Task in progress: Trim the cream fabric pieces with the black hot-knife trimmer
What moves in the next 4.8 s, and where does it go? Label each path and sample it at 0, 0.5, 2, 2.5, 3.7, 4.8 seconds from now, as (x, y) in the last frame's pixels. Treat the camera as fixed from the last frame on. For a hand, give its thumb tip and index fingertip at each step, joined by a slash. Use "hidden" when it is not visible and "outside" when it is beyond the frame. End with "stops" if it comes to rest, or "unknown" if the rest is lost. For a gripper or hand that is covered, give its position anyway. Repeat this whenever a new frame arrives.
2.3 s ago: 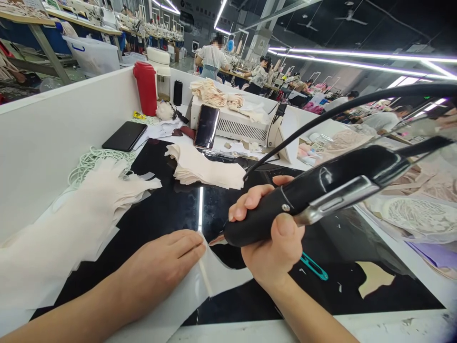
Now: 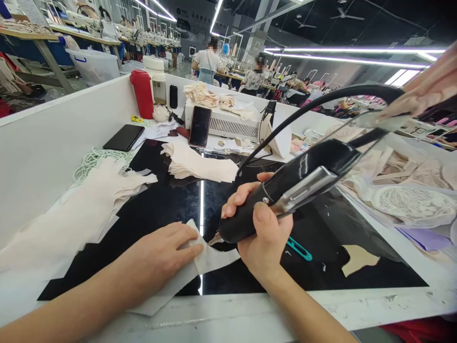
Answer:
black hot-knife trimmer: (287, 192) (334, 209) (332, 208) (319, 202) (320, 205) (309, 202)
cream fabric piece: (182, 272) (190, 241) (190, 244) stops
left hand: (182, 248)/(203, 251) (211, 257)/(221, 263) (192, 273)/(218, 264) (195, 271)/(220, 265) (194, 271)/(220, 264) (192, 272)/(218, 263)
right hand: (256, 200)/(262, 181) (300, 222)/(299, 195) (300, 231)/(291, 197) (280, 220)/(283, 192) (282, 222)/(284, 196) (274, 219)/(277, 191)

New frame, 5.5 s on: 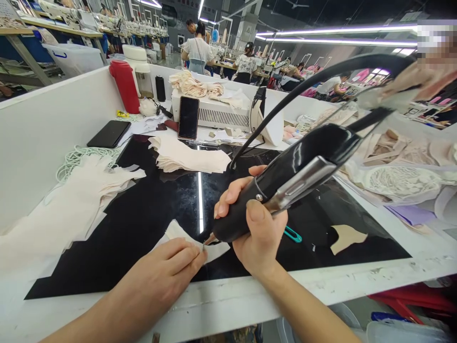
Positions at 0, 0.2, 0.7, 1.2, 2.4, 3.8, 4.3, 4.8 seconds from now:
cream fabric piece: (182, 236) (183, 235) (182, 236) (195, 259) (164, 221) (190, 158) (187, 156) hidden
left hand: (186, 265)/(207, 254) (186, 266)/(205, 255) (185, 263)/(207, 257) (187, 237)/(195, 246) (178, 170)/(178, 162) (167, 142)/(164, 142) (107, 171)/(100, 169) (96, 181)/(89, 176)
right hand: (245, 198)/(253, 174) (244, 199)/(251, 173) (249, 190)/(253, 177) (296, 176)/(330, 150) (163, 225)/(174, 210) (210, 151)/(213, 148) (196, 172)/(190, 168) (187, 192)/(183, 193)

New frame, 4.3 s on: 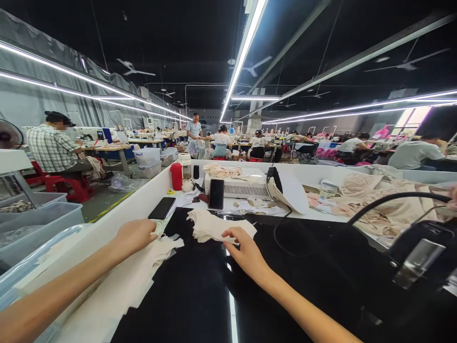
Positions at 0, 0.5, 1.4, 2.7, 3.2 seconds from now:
cream fabric piece: hidden (138, 274) (150, 266) (181, 298) (182, 310)
left hand: (159, 236)/(155, 234) (149, 245)/(146, 239) (167, 246)/(176, 236) unknown
right hand: (228, 242)/(223, 237) (221, 264)/(217, 264) (203, 275)/(206, 248) (180, 328)/(196, 328) outside

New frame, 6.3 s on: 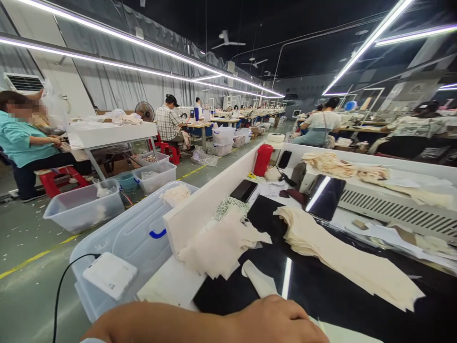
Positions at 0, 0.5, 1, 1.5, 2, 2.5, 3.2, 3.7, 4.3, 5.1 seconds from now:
cream fabric piece: hidden (319, 329) (304, 323) (295, 312) (294, 308) (291, 305) stops

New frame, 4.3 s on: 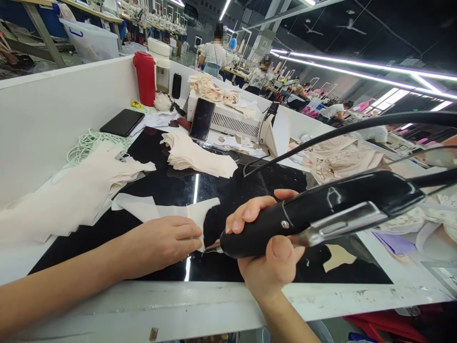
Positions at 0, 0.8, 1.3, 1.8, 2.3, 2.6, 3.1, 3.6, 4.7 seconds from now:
black hot-knife trimmer: (318, 216) (311, 207) (309, 209) (305, 209) (320, 232) (333, 198) (316, 199) stops
cream fabric piece: (168, 212) (168, 212) (168, 212) (168, 212) (172, 225) (167, 235) (152, 234) (150, 231) (147, 231)
left hand: (194, 244)/(202, 252) (191, 244)/(202, 249) (193, 244)/(203, 248) (193, 245)/(204, 247) (195, 266)/(204, 271) (200, 280)/(209, 286) (216, 248)/(224, 244) (214, 248)/(219, 236) (209, 246)/(218, 236)
right hand: (272, 230)/(280, 197) (272, 221)/(277, 192) (265, 218)/(275, 193) (259, 215)/(271, 192) (280, 245)/(285, 205) (308, 192)/(310, 184) (282, 199)/(290, 189) (289, 198)/(286, 194) (288, 197)/(287, 193)

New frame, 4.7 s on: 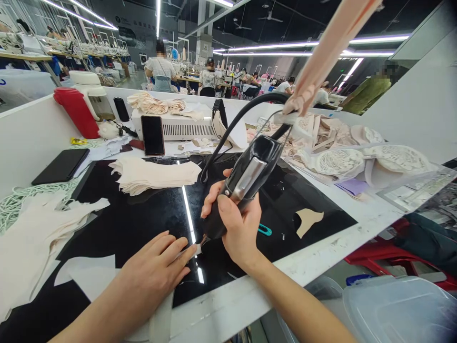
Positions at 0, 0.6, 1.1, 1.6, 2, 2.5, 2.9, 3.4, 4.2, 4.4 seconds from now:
black hot-knife trimmer: (244, 186) (247, 192) (245, 195) (244, 195) (241, 190) (244, 191) (245, 191) (225, 193) (236, 192) (239, 196)
left hand: (187, 264)/(197, 248) (185, 265)/(195, 250) (181, 270)/(192, 265) (172, 268)/(187, 267) (172, 269)/(185, 269) (165, 272)/(180, 277) (168, 270)/(185, 272) stops
right hand: (217, 196)/(226, 189) (217, 206)/(228, 193) (215, 210)/(225, 196) (214, 210)/(224, 191) (212, 203)/(223, 188) (212, 206)/(225, 182) (216, 203)/(227, 182) (198, 207)/(209, 184) (206, 201)/(216, 183) (212, 208)/(221, 185)

